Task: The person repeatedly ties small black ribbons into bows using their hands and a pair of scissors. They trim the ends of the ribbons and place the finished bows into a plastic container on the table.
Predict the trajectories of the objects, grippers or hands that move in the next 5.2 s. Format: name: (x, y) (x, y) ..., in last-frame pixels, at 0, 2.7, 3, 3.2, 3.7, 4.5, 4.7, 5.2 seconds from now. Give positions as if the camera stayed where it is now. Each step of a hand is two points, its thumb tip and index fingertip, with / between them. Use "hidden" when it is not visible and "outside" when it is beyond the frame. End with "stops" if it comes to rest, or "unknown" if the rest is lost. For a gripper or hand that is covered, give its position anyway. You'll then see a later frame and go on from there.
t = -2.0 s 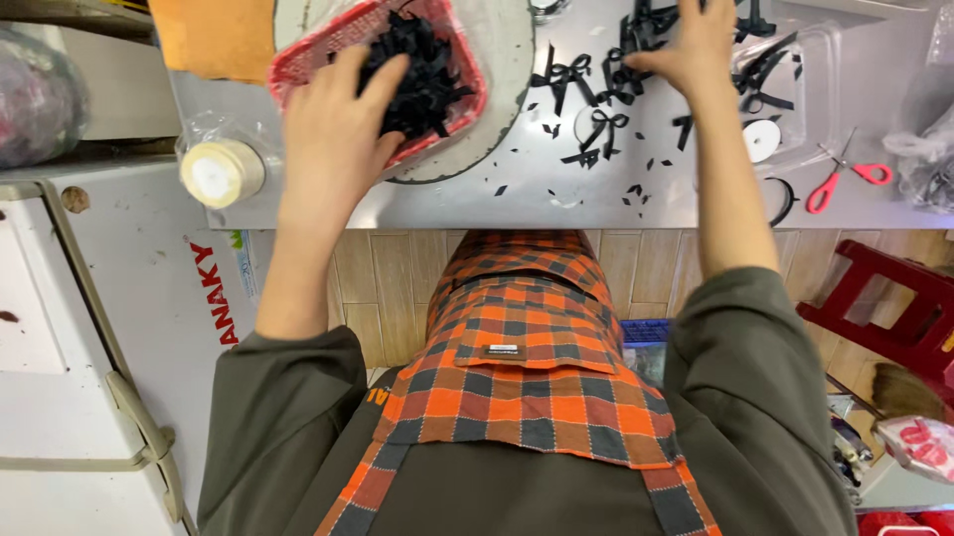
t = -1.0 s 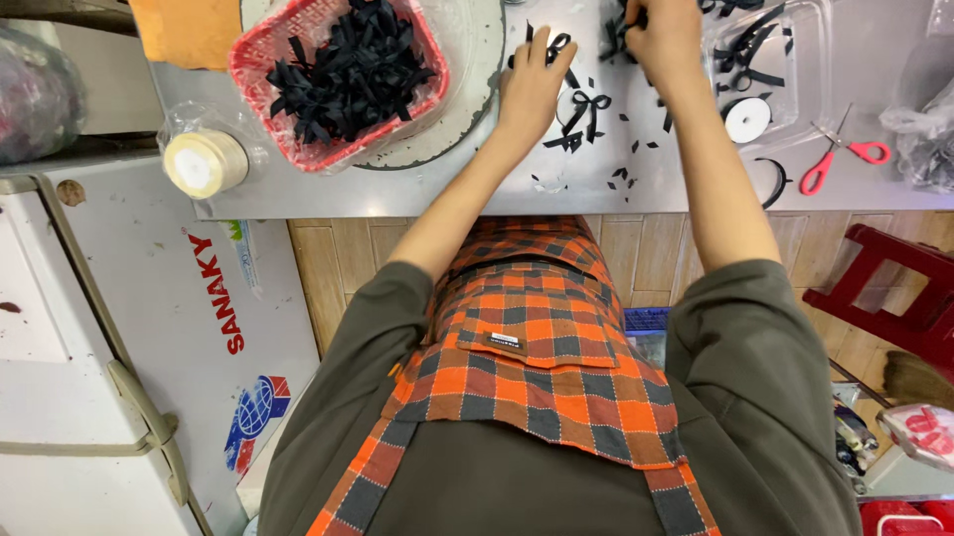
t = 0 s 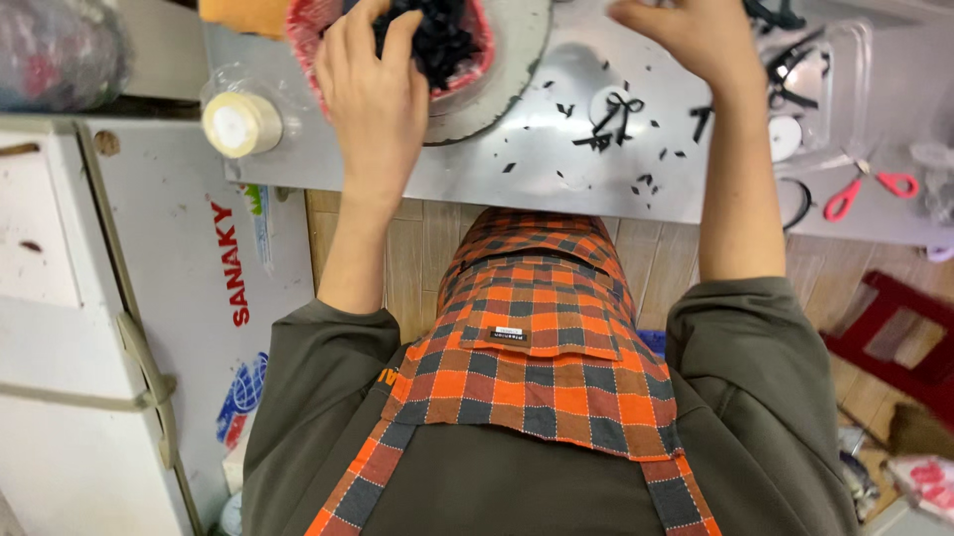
black ribbon strip: (802, 201) (802, 201) (802, 201) (802, 201) (802, 201) (836, 153) (776, 151) (811, 120)
red plastic basket of bows: (432, 45) (777, 69) (889, 100) outside outside outside stops

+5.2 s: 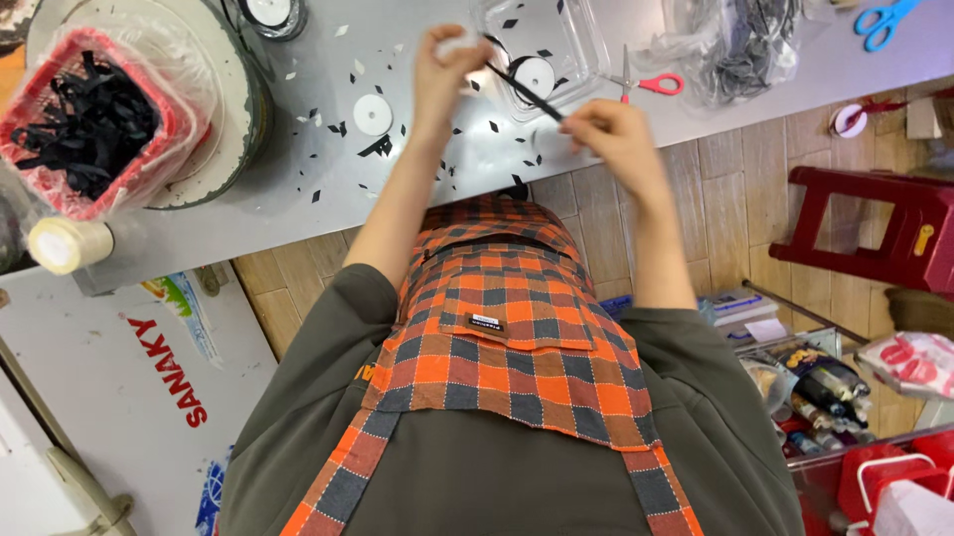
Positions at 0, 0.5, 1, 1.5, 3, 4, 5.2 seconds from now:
black ribbon strip: (529, 94) (655, 96) (809, 91) (818, 69) (807, 97) (840, 119) (808, 77)
left hand: (484, 48)/(462, 29) (625, 75)/(606, 94) (667, 92)/(660, 97) (715, 65)/(730, 55) (685, 106)/(716, 84) (691, 93)/(688, 56) (651, 60)/(651, 67)
right hand: (569, 124)/(567, 130) (647, 79)/(645, 88) (854, 70)/(789, 94) (756, 82)/(745, 74) (699, 99)/(686, 85) (727, 117)/(712, 110) (752, 107)/(760, 108)

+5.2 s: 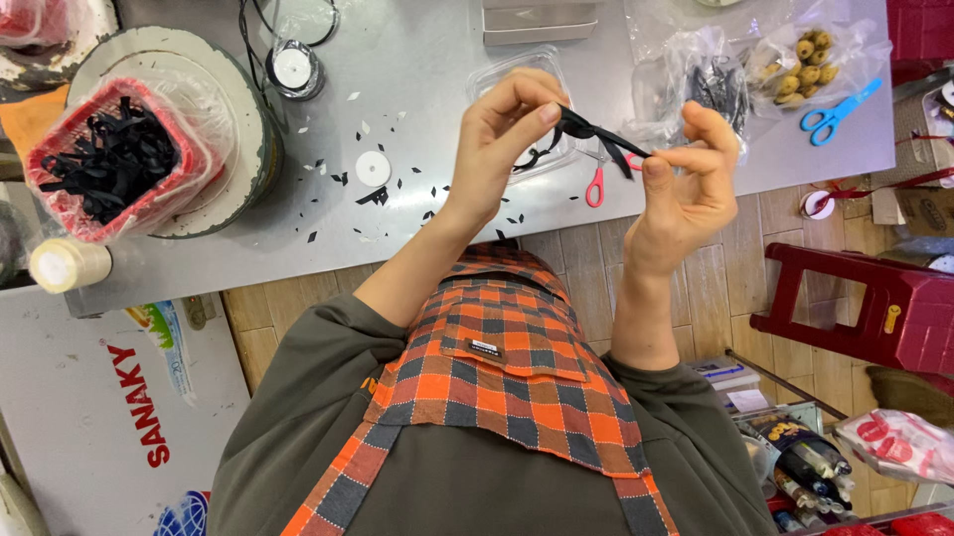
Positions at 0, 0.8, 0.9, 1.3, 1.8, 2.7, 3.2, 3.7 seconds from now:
black ribbon strip: (589, 132) (580, 149) (575, 153) (594, 164) (610, 169) (599, 181) (590, 192) (600, 173)
left hand: (556, 111)/(557, 117) (588, 167)/(572, 112) (581, 167)/(567, 112) (574, 169)/(567, 106) (584, 177)/(580, 118) (581, 162)/(606, 143) (583, 173)/(603, 146) (575, 157)/(578, 121)
right hand: (643, 151)/(653, 152) (576, 165)/(592, 142) (576, 164)/(586, 149) (579, 162)/(593, 135) (597, 171)/(615, 160) (599, 176)/(613, 173) (600, 184)/(602, 184) (611, 182)/(626, 160)

